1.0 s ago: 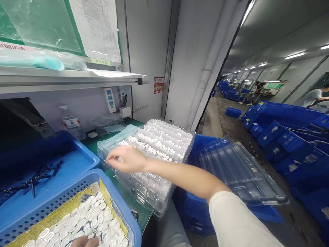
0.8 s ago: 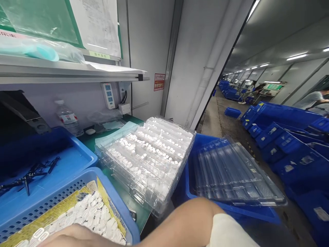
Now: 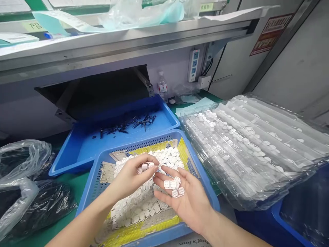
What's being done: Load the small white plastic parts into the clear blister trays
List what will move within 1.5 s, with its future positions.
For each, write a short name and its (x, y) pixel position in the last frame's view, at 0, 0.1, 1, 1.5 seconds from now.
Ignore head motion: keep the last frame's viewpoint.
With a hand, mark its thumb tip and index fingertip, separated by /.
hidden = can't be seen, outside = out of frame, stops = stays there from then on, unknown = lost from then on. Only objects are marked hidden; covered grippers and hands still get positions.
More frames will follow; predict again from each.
handful of small white plastic parts: (173, 187) (173, 188) (193, 177) (193, 178)
left hand: (156, 166)/(158, 167) (156, 165)/(157, 167) (152, 170)/(152, 173) (168, 200)/(163, 204)
right hand: (178, 167)/(162, 166) (179, 166)/(162, 166) (202, 166)/(195, 166) (203, 167)/(196, 168)

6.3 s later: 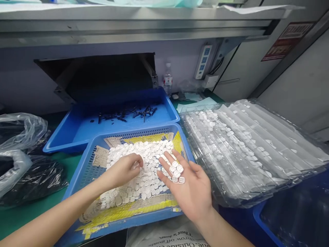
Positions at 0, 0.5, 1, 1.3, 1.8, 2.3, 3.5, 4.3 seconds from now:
handful of small white plastic parts: (176, 172) (176, 172) (175, 173) (167, 177) (161, 172) (162, 175) (162, 174) (157, 174)
left hand: (137, 167)/(141, 169) (155, 157)/(156, 158) (158, 160)/(158, 161) (164, 162)/(166, 162) (162, 153)/(168, 161) (163, 158)/(166, 164) (159, 153)/(154, 169) (153, 150)/(152, 160)
right hand: (189, 159)/(174, 150) (179, 161)/(172, 151) (177, 162)/(172, 156) (168, 160)/(163, 164) (162, 164)/(159, 167) (156, 170)/(157, 171) (156, 169)/(157, 171) (146, 173)/(153, 175)

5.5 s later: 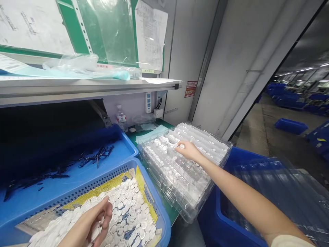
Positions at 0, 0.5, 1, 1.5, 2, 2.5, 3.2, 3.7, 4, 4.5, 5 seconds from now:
handful of small white plastic parts: hidden hidden hidden (124, 222) (125, 225) (123, 225) (123, 227) (116, 228) (115, 225) (127, 220) (120, 223)
left hand: (117, 196)/(111, 220) (111, 241)/(120, 216) outside/(120, 230) (111, 218)/(124, 211) (122, 232)/(125, 215) (109, 220)/(107, 226) (108, 221)/(104, 226) (110, 223)/(106, 226) (116, 226)/(112, 221) (116, 222)/(120, 209) (114, 238)/(122, 196)
right hand: (173, 146)/(176, 148) (189, 166)/(182, 166) (124, 217)/(125, 204) (127, 203)/(117, 206) (130, 197)/(114, 208) (126, 205)/(113, 210) (126, 213)/(115, 209) (115, 218)/(115, 219) (115, 214)/(115, 223) (129, 204)/(126, 211) (105, 228)/(110, 226)

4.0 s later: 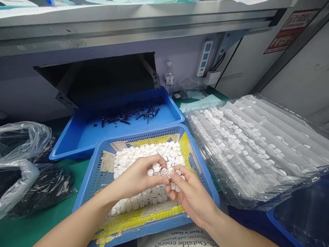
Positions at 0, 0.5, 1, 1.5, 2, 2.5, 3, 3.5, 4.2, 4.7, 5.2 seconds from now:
handful of small white plastic parts: (170, 176) (180, 178) (173, 177) (177, 175) (175, 174) (191, 172) (223, 110) hidden hidden hidden hidden
left hand: (171, 178)/(166, 172) (171, 175)/(172, 165) (168, 185)/(174, 156) (162, 163)/(170, 152) (166, 179)/(179, 169) (165, 159)/(161, 163) (169, 181)/(172, 177) (161, 195)/(178, 172) (171, 180)/(177, 180) (167, 161)/(167, 161) (164, 159)/(162, 160)
right hand: (171, 169)/(169, 174) (183, 166)/(179, 171) (163, 175)/(164, 174) (174, 174)/(174, 170) (166, 172)/(167, 176) (182, 169)/(180, 169) (217, 105)/(212, 110) (214, 136)/(196, 119) (179, 166)/(175, 162) (176, 165)/(167, 163) (178, 164)/(169, 160)

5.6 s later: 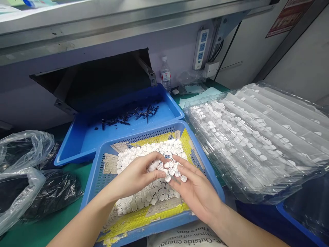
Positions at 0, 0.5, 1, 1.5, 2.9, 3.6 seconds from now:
handful of small white plastic parts: (172, 171) (174, 170) (176, 172) (174, 177) (176, 182) (187, 184)
left hand: (167, 170)/(167, 165) (168, 173)/(170, 163) (168, 173)/(171, 164) (170, 180)/(178, 169) (171, 192)/(174, 158) (170, 178)/(171, 153)
right hand: (178, 164)/(174, 155) (179, 165)/(174, 155) (180, 163)/(175, 157) (168, 172)/(166, 168) (163, 182)/(165, 179) (185, 171)/(183, 171)

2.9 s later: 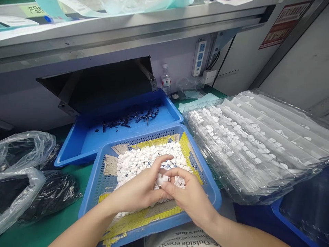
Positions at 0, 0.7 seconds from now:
handful of small white plastic parts: (175, 182) (185, 183)
left hand: (170, 192)/(173, 159) (170, 178)/(171, 154)
right hand: (162, 181)/(164, 180) (183, 172)/(182, 171)

